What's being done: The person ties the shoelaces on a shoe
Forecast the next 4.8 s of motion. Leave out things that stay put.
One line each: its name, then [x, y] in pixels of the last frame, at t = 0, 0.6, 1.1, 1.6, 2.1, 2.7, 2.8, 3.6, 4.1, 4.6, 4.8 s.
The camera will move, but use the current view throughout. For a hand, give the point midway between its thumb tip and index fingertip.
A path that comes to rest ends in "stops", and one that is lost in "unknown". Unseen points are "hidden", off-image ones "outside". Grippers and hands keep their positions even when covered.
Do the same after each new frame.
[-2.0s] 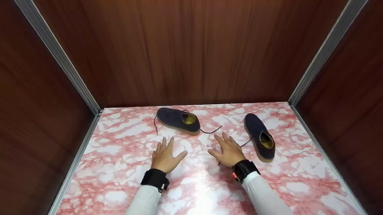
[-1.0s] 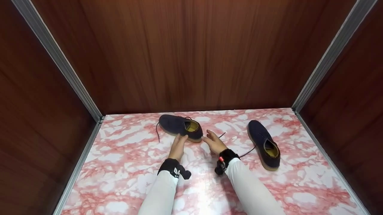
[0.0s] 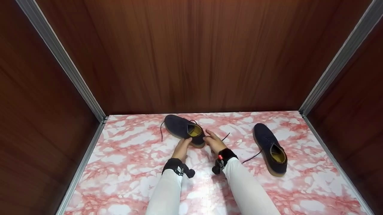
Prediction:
navy suede shoe with yellow lining: [185, 130] [187, 133] [188, 137] [190, 144] [193, 153] [196, 160] [196, 161] [199, 166] stops
dark shoelace: [193, 122] [196, 127] [198, 130] [200, 137] [204, 146] [206, 153] [206, 154] [209, 159] stops
left hand: [192, 136] [187, 138] [190, 141] [191, 148] [193, 161] [193, 170] [193, 171] [196, 179] [196, 175] stops
right hand: [208, 132] [201, 139] [201, 142] [202, 150] [205, 162] [206, 171] [206, 173] [211, 179] stops

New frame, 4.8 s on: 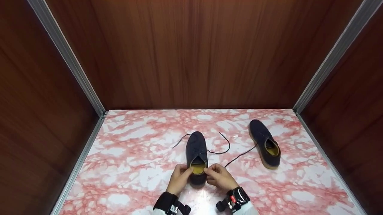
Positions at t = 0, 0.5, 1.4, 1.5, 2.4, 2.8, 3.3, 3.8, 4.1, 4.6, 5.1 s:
left hand: [194, 165] [193, 163] [191, 147] [192, 147] [191, 152] [192, 152] [191, 152] [192, 153] [192, 152] [190, 151] [188, 145]
right hand: [209, 169] [209, 166] [210, 166] [210, 166] [209, 154] [212, 147] [210, 145] [211, 147] [211, 147] [214, 146] [216, 144]

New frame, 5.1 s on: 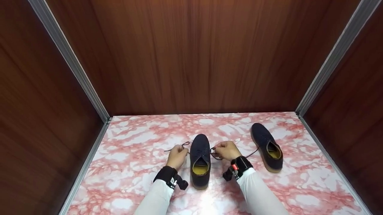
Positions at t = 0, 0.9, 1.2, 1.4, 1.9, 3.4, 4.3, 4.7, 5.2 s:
dark shoelace: [201, 153] [207, 150] [208, 149] [210, 149] [211, 149] [208, 150] [205, 150] [204, 150] [204, 145]
left hand: [189, 149] [198, 133] [205, 132] [209, 132] [203, 142] [206, 149] [205, 148] [204, 147] [203, 146]
right hand: [217, 148] [222, 132] [226, 129] [229, 127] [229, 128] [221, 129] [216, 151] [218, 156] [222, 151]

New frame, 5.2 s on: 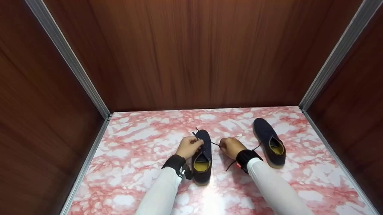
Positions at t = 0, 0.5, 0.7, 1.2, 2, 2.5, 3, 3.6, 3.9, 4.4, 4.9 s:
dark shoelace: [205, 142] [205, 133] [205, 131] [205, 131] [203, 133] [198, 139] [198, 144] [201, 146] stops
left hand: [204, 142] [202, 138] [201, 137] [200, 137] [201, 136] [200, 138] [199, 140] [197, 145] [197, 145] [200, 144] [201, 144]
right hand: [224, 147] [222, 140] [221, 138] [220, 137] [213, 135] [205, 139] [205, 147] [213, 145] [218, 143] stops

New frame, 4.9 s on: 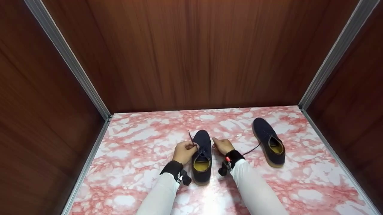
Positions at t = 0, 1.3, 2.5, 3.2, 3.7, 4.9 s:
left hand: [201, 145] [201, 145] [200, 144] [200, 143] [198, 140] [195, 134]
right hand: [216, 141] [220, 142] [236, 130] [234, 128] [229, 128] [225, 129]

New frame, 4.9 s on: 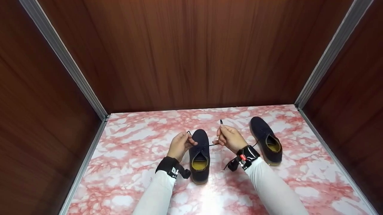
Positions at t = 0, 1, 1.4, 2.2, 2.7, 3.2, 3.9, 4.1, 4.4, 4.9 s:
dark shoelace: [202, 147] [201, 150] [201, 151] [201, 151] [201, 150] [201, 149] [200, 149] [200, 149] [188, 155] [189, 144]
left hand: [192, 133] [187, 138] [185, 144] [186, 149] [186, 148] [187, 148] [188, 149] stops
right hand: [223, 128] [231, 131] [231, 135] [229, 137] [227, 136] [228, 134] [218, 127] [211, 124] [189, 122] [202, 133]

